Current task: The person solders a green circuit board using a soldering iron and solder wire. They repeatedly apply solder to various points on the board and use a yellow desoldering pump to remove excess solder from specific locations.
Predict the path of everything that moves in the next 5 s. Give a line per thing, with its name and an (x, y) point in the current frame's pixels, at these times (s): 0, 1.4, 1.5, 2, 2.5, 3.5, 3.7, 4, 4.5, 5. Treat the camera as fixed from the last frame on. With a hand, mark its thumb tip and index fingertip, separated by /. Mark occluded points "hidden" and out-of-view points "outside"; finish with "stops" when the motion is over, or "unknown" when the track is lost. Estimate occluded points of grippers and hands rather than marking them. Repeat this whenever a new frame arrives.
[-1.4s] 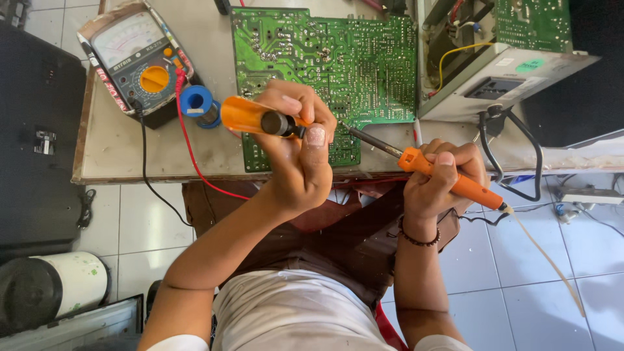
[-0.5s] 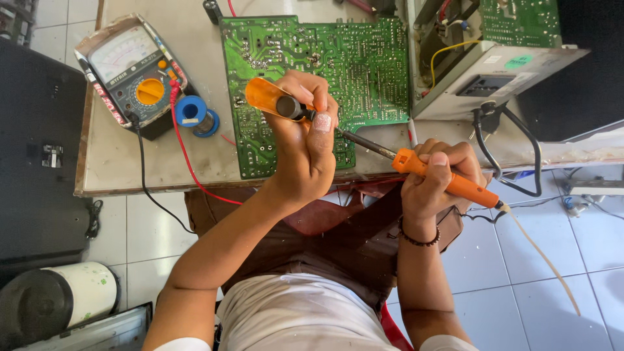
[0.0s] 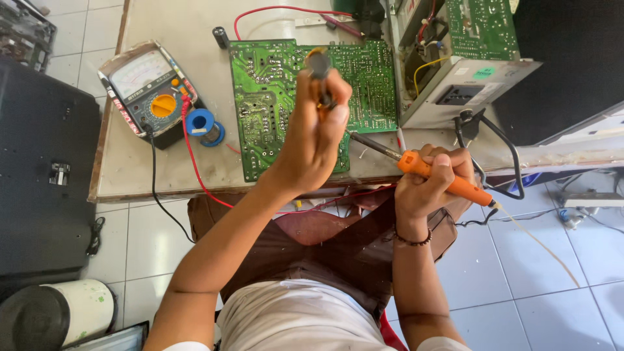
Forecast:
orange soldering iron: (417, 165) (385, 122) (390, 122) (409, 133) (412, 133) (413, 137) (419, 143) (389, 132) (394, 122) (396, 130)
yellow desoldering pump: (322, 88) (123, 134) (147, 122) (194, 115) (191, 119) (240, 127) stops
blue solder wire spool: (205, 128) (205, 128) (205, 128) (205, 128) (205, 128) (205, 128) (205, 128) (205, 128) (220, 146) (188, 154)
left hand: (343, 106)/(347, 99) (122, 134)/(84, 104) (147, 123)/(119, 91) (189, 109)/(190, 82) (182, 114)/(162, 86) (217, 130)/(210, 107) (205, 134)/(172, 108) (221, 120)/(182, 104) (228, 151)/(220, 143) (204, 140)/(171, 130)
right hand: (443, 158)/(433, 170) (392, 122)/(404, 119) (406, 126)/(406, 116) (428, 109)/(419, 129) (431, 111)/(426, 126) (431, 118)/(427, 130) (440, 123)/(432, 141) (401, 151)/(408, 135) (417, 135)/(412, 127) (423, 127)/(409, 131)

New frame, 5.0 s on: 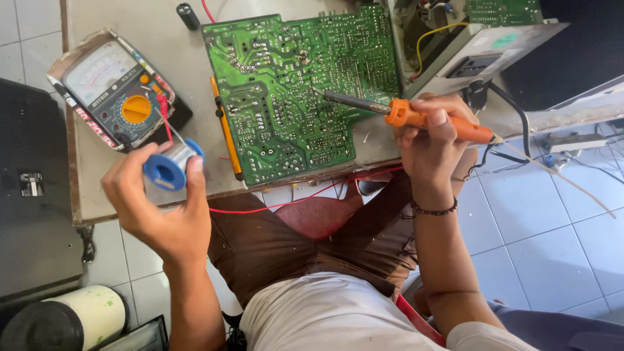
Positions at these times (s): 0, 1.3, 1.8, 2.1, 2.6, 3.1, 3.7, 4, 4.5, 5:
orange soldering iron: (404, 114) (424, 131) (422, 124) (423, 121) stops
blue solder wire spool: (174, 166) (310, 134) (310, 133) (313, 132) (318, 126) (329, 120) (148, 114) (150, 122) (249, 150) (277, 162)
left hand: (192, 154)/(152, 148) (321, 146)/(315, 100) (324, 147)/(315, 102) (321, 143)/(317, 100) (321, 138)/(321, 92) (328, 132)/(327, 95) (168, 110)/(127, 88) (152, 121)/(127, 100) (269, 158)/(237, 154) (309, 151)/(302, 138)
right hand: (437, 110)/(417, 113) (469, 113)/(441, 131) (465, 103)/(441, 120) (463, 97)/(442, 118) (462, 95)/(439, 117) (459, 94)/(436, 115) (462, 96)/(439, 113) (461, 96)/(443, 116) (463, 96)/(442, 113) (463, 96)/(446, 110)

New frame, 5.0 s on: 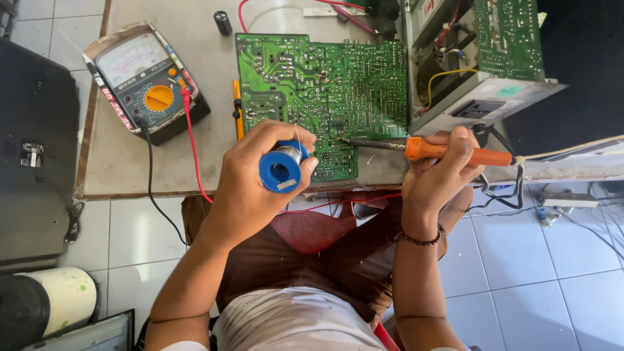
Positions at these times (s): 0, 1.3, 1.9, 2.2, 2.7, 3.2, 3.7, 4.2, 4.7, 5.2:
orange soldering iron: (420, 149) (397, 138) (396, 137) (399, 138) (419, 162) (417, 164) stops
blue solder wire spool: (282, 167) (350, 195) (325, 185) (316, 184) (310, 159) (309, 152) (310, 150) (312, 149) (314, 146) (298, 144)
left hand: (314, 160)/(310, 146) (366, 197)/(372, 172) (353, 187)/(343, 169) (343, 184)/(323, 173) (330, 162)/(306, 154) (329, 156)/(307, 148) (328, 154)/(306, 149) (330, 155)/(307, 150) (331, 152)/(308, 147) (321, 147)/(303, 142)
right hand: (463, 134)/(447, 145) (374, 168)/(401, 163) (379, 161)/(401, 163) (391, 159)/(403, 154) (458, 152)/(437, 166) (452, 150)/(434, 165) stops

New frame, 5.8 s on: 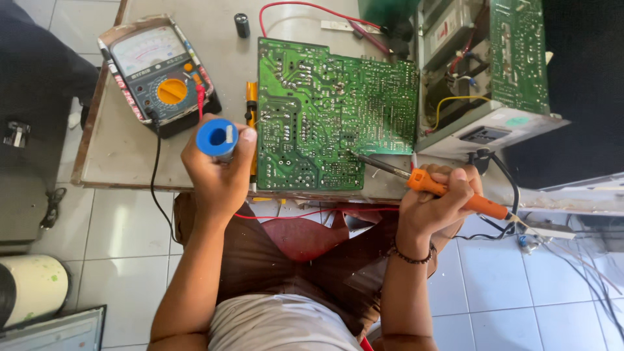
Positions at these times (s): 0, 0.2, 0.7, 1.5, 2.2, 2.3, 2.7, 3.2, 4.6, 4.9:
yellow desoldering pump: (252, 112) (252, 112) (252, 112) (252, 112) (252, 112) (252, 112) (252, 112) (252, 112) (242, 132) (246, 140)
blue solder wire spool: (217, 139) (226, 146) (232, 139) (235, 141) (235, 142) (236, 142) (237, 142) (236, 144) (215, 141) (215, 141)
left hand: (250, 130)/(248, 138) (256, 138)/(249, 146) (260, 133)/(254, 140) (261, 133)/(255, 141) (258, 134)/(254, 142) (259, 134)/(253, 141) (260, 134)/(253, 141) (259, 135)/(253, 140) (267, 190)/(252, 167) (235, 183)/(234, 155)
right hand: (459, 171)/(441, 184) (461, 171)/(445, 184) (461, 169)/(444, 182) (459, 169)/(441, 182) (459, 168)/(442, 181) (458, 168)/(442, 182) (461, 165)/(444, 181) (475, 172)/(455, 183) (469, 176)/(455, 189) (470, 178)/(455, 192)

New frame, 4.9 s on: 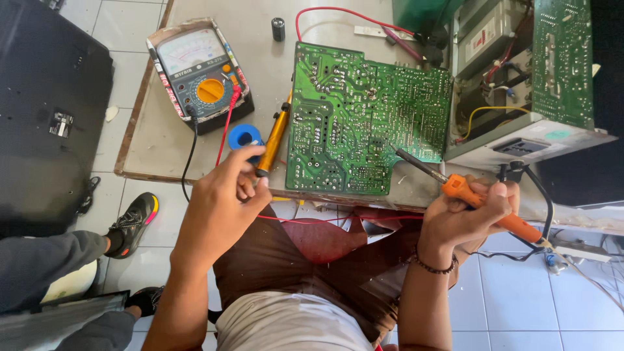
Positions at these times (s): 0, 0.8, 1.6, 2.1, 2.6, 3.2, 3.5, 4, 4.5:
orange soldering iron: (459, 188) (455, 189) (443, 184) (442, 183) (445, 170) stops
yellow desoldering pump: (274, 139) (155, 138) (176, 147) (171, 177) (206, 193) (249, 160) (249, 156) (267, 128) (341, 137)
left hand: (262, 181)/(263, 155) (235, 174)/(248, 170) (163, 158)/(191, 151) (127, 180)/(186, 200) (182, 201)/(220, 208) (221, 143)/(234, 162) (211, 122)/(227, 140) (286, 131)/(255, 74) (365, 143)/(357, 128)
right hand: (501, 189)/(484, 203) (495, 190)/(480, 203) (478, 177)/(465, 190) (475, 175)/(461, 188) (475, 155)/(464, 170) (477, 156)/(473, 172) (480, 155)/(484, 169) (478, 156)/(482, 170) (476, 159)/(475, 179)

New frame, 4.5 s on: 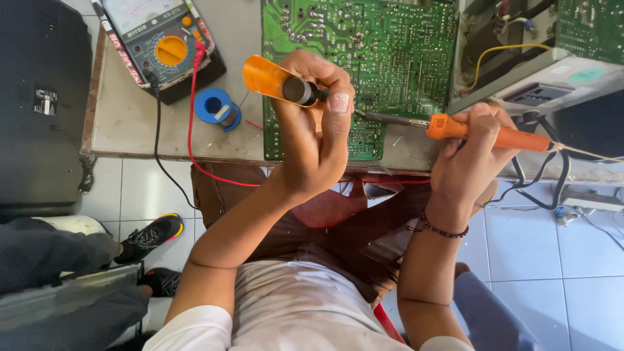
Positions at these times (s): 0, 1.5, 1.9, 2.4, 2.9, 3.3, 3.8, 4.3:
orange soldering iron: (446, 128) (452, 131) (454, 128) (451, 127) (451, 126) (452, 129) (450, 106) (433, 112)
yellow desoldering pump: (297, 90) (92, 147) (111, 131) (213, 112) (228, 122) stops
blue solder wire spool: (217, 109) (217, 109) (217, 109) (217, 109) (217, 109) (198, 101) (286, 158) (367, 167)
left hand: (341, 98)/(330, 79) (11, 202)/(130, 166) (144, 143)/(151, 105) (232, 124)/(231, 86) (220, 113)/(188, 61) (205, 114)/(183, 86) (319, 181)/(295, 129) (376, 183)/(379, 141)
right hand: (482, 109)/(479, 134) (494, 116)/(478, 133) (494, 115)/(481, 131) (491, 115)/(480, 133) (491, 115)/(475, 133) (496, 117)/(481, 132) (463, 134)/(472, 120) (399, 148)/(431, 146)

